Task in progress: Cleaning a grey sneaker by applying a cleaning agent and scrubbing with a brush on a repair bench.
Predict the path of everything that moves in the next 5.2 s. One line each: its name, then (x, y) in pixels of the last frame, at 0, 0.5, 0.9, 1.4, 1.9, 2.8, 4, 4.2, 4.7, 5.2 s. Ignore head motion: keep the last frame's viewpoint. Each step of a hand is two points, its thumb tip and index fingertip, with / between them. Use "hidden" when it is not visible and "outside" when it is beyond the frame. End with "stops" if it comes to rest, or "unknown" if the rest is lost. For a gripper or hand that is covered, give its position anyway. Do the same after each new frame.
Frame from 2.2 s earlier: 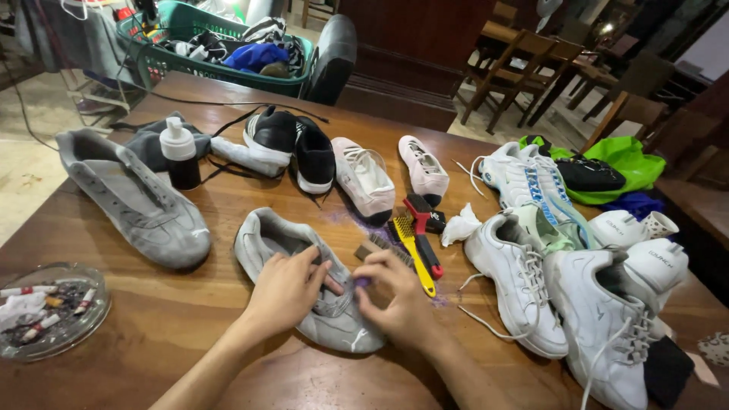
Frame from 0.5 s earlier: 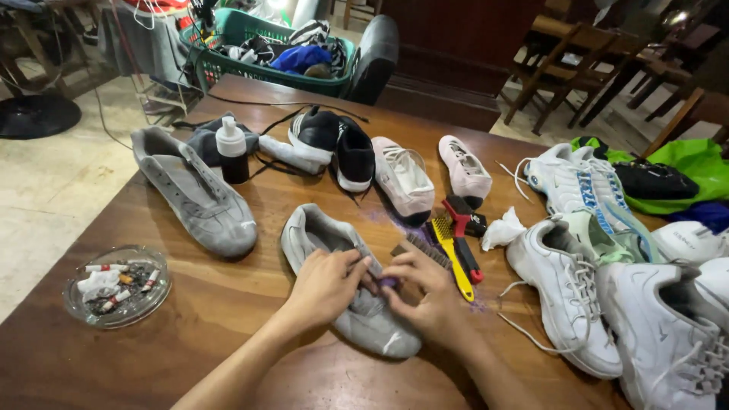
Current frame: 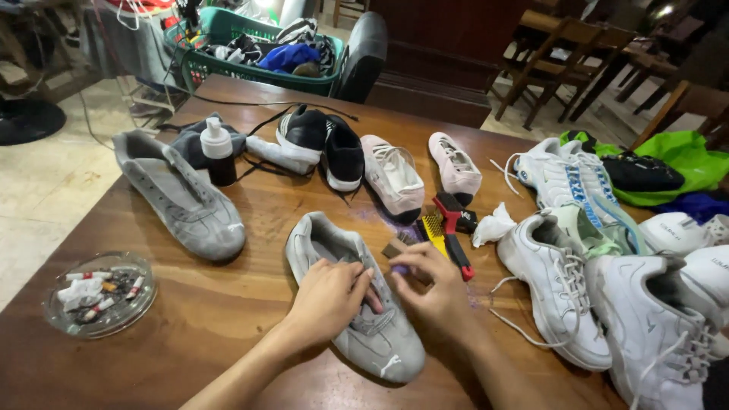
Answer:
small purple cleaning block: (400, 269) (383, 283) (397, 275) (388, 289) (394, 281) (400, 274) (400, 271) (388, 281) (390, 283) (402, 273)
left hand: (377, 270)/(366, 300) (367, 275)/(356, 294) (376, 270)/(366, 300) (372, 274)/(357, 294) (374, 272)/(367, 297) (373, 273)/(352, 298) (369, 270)/(356, 290) stops
right hand: (392, 276)/(385, 270) (383, 290)/(374, 274) (392, 282)/(386, 272) (382, 296)/(377, 285) (389, 289)/(384, 277) (394, 281)/(391, 271) (392, 277)/(390, 267) (381, 285)/(378, 276) (384, 290)/(381, 280) (395, 280)/(391, 269)

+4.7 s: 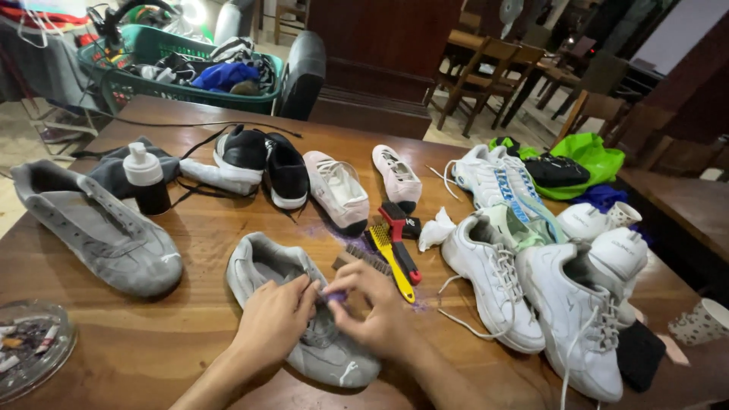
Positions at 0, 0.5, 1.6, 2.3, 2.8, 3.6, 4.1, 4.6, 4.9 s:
small purple cleaning block: (336, 296) (347, 285) (334, 297) (345, 285) (329, 302) (346, 284) (333, 298) (347, 285) (348, 284)
right hand: (330, 304)/(326, 294) (341, 292)/(337, 282) (328, 306)/(324, 295) (339, 291)/(336, 283) (324, 308)/(318, 298) (340, 291)/(337, 282) (327, 306)/(322, 295) (343, 289)/(337, 282) (341, 290)/(337, 282)

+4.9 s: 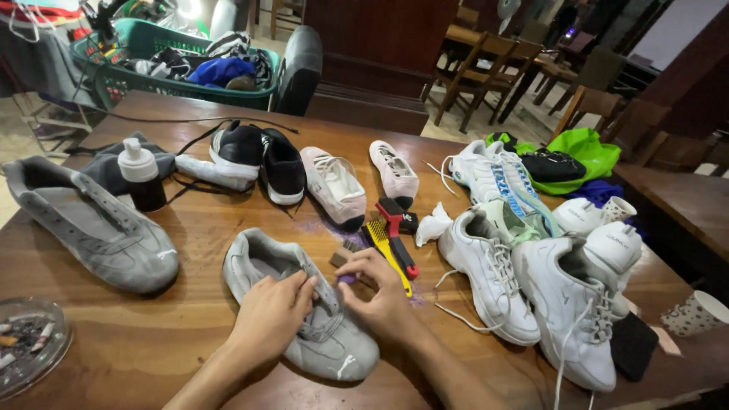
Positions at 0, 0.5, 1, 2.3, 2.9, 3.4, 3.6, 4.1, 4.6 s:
grey suede sneaker: (298, 307) (300, 307) (301, 307) (275, 323) (274, 317) (273, 318) (273, 313) (286, 299) (283, 300)
small purple cleaning block: (346, 279) (334, 286) (331, 294) (329, 300) (319, 309) (305, 329) (291, 345) (305, 313) (298, 345)
left hand: (315, 281)/(302, 305) (316, 282)/(303, 301) (317, 282)/(304, 302) (301, 300)/(279, 305) (304, 285)/(290, 291) (302, 282)/(291, 295) (308, 284)/(297, 299) (314, 285)/(302, 309) (312, 286)/(295, 313)
right hand: (339, 286)/(336, 277) (327, 294)/(321, 284) (325, 301)/(318, 290) (326, 303)/(319, 299) (317, 312)/(312, 305) (299, 343)/(292, 322) (292, 356)/(283, 338) (307, 321)/(299, 303) (303, 356)/(291, 338)

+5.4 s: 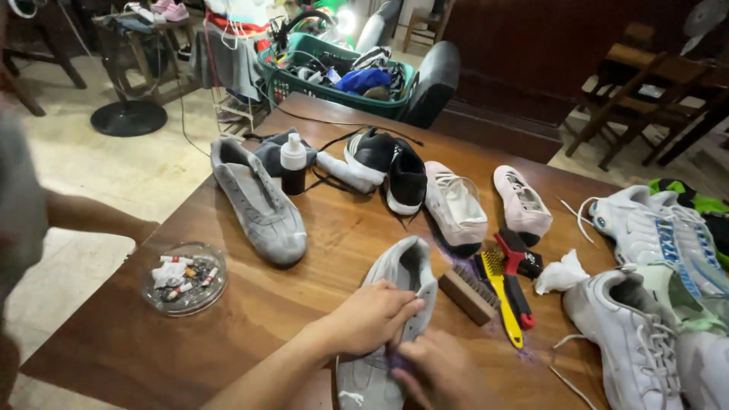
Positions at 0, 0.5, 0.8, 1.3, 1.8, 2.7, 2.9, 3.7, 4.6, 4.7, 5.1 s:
small purple cleaning block: (399, 363) (419, 337) (425, 333) (399, 374) (422, 335) (424, 323) (409, 354) (424, 322) (419, 326) (412, 347) (402, 362)
right hand: (395, 372)/(398, 356) (413, 347)/(416, 330) (418, 341)/(422, 325) (391, 380)/(393, 368) (417, 344)/(419, 324) (414, 332)/(420, 320) (403, 360)/(405, 343) (417, 331)/(419, 315) (413, 335)/(414, 319) (403, 355)/(407, 341) (395, 368)/(398, 357)

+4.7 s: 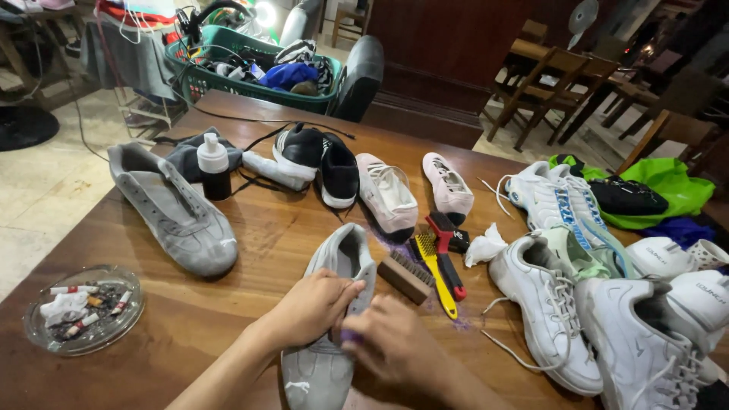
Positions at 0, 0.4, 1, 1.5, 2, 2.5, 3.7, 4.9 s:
grey suede sneaker: (328, 319) (327, 319) (329, 321) (327, 323) (330, 323) (329, 329) (336, 326) (337, 331)
small purple cleaning block: (350, 335) (342, 350) (343, 348) (371, 299) (355, 327) (379, 292) (374, 306) (347, 368)
left hand: (361, 288)/(344, 310) (362, 288)/(341, 314) (364, 286)/(340, 320) (364, 286)/(335, 339) (364, 287)/(341, 328) (366, 290)/(344, 327) stops
right hand: (342, 344)/(345, 330) (336, 358)/(338, 347) (338, 356)/(340, 341) (367, 308)/(364, 300) (352, 337)/(351, 324) (373, 302)/(367, 289) (370, 313)/(365, 297) (341, 376)/(340, 360)

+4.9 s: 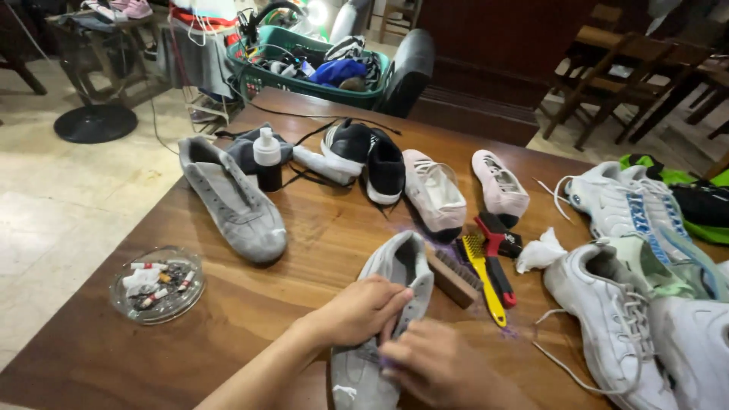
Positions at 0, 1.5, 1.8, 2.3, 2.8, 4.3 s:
small purple cleaning block: (388, 362) (430, 297) (418, 309) (410, 329) (398, 340) (418, 312)
right hand: (383, 370)/(382, 354) (427, 305)/(423, 294) (416, 320)/(412, 305) (404, 339)/(405, 321) (395, 348)/(394, 339) (413, 319)/(411, 303)

